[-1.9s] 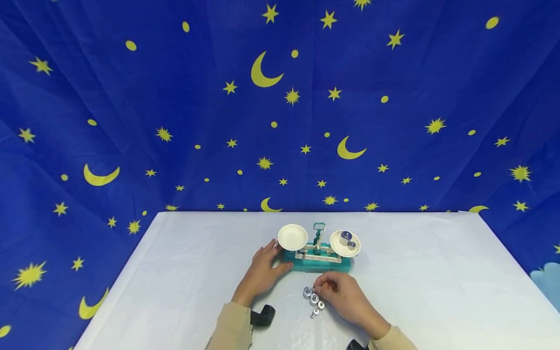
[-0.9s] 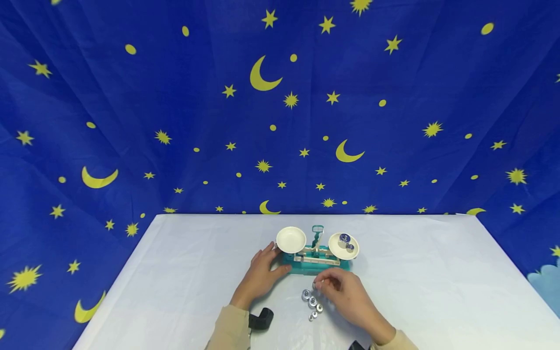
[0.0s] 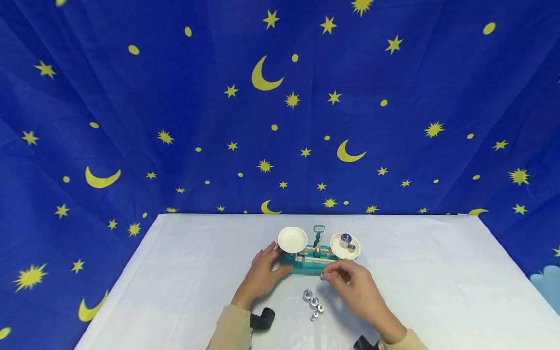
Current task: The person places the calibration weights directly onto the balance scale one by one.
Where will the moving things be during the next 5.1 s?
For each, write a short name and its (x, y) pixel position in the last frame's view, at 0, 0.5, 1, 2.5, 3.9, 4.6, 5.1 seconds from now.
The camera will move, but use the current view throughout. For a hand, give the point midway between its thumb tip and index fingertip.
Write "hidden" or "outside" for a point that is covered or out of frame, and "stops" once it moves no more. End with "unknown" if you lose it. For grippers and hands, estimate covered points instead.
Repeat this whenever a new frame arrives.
small silver calibration weight: (323, 276) (328, 271) (335, 265) (346, 255) stops
right hand: (322, 276) (328, 271) (335, 264) (347, 253) (349, 252) (350, 251) (337, 263)

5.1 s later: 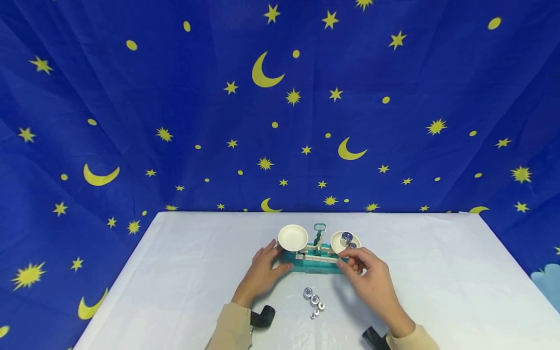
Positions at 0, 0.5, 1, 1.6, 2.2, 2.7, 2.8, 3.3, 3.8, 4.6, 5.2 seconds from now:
right hand: (338, 261) (329, 271) (323, 280) (321, 294) (319, 303) (318, 305) (318, 305) (318, 307) (318, 307) (319, 305) (323, 299)

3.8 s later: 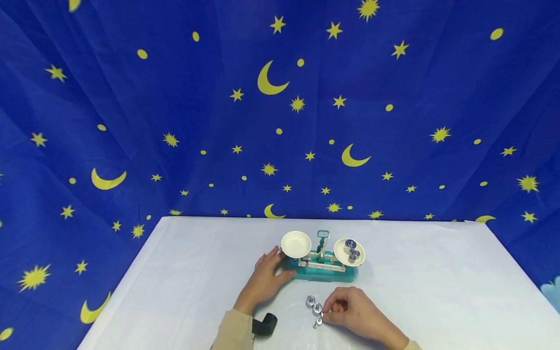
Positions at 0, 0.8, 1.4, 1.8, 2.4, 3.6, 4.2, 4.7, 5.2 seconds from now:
small silver calibration weight: (324, 314) (325, 313) (325, 308) (328, 300) (334, 287) (345, 257) stops
right hand: (321, 316) (322, 314) (326, 308) (327, 300) (333, 289) (345, 258) (346, 250) stops

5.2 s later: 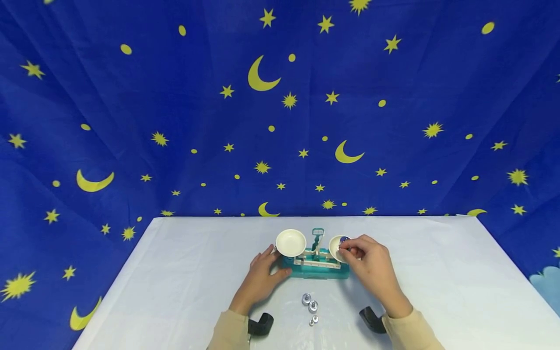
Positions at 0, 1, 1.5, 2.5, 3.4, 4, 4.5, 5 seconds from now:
right hand: (339, 251) (338, 253) (338, 251) (317, 267) (303, 284) (300, 293) (300, 299) (302, 301)

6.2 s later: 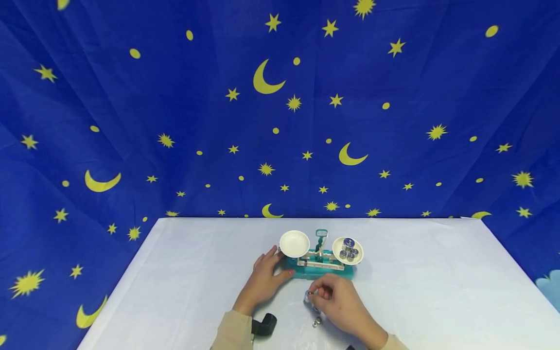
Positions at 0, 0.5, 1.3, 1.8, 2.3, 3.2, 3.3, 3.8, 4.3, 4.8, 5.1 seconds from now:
larger silver calibration weight: (308, 296) (309, 293) (307, 283) (304, 273) (300, 264) (293, 253) (292, 252) (289, 248) stops
right hand: (307, 296) (306, 294) (304, 284) (302, 274) (298, 266) (290, 253) (290, 252) (286, 247) (284, 244) stops

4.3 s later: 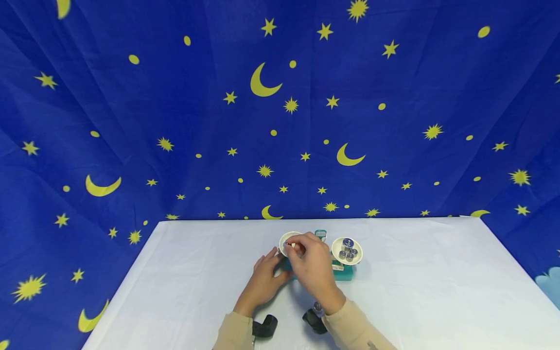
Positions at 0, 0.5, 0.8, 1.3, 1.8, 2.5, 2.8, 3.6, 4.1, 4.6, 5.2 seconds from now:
right hand: (284, 246) (283, 243) (284, 242) (285, 242) (284, 240) (287, 251) (292, 257) (302, 278) (308, 290) (314, 298) (315, 306)

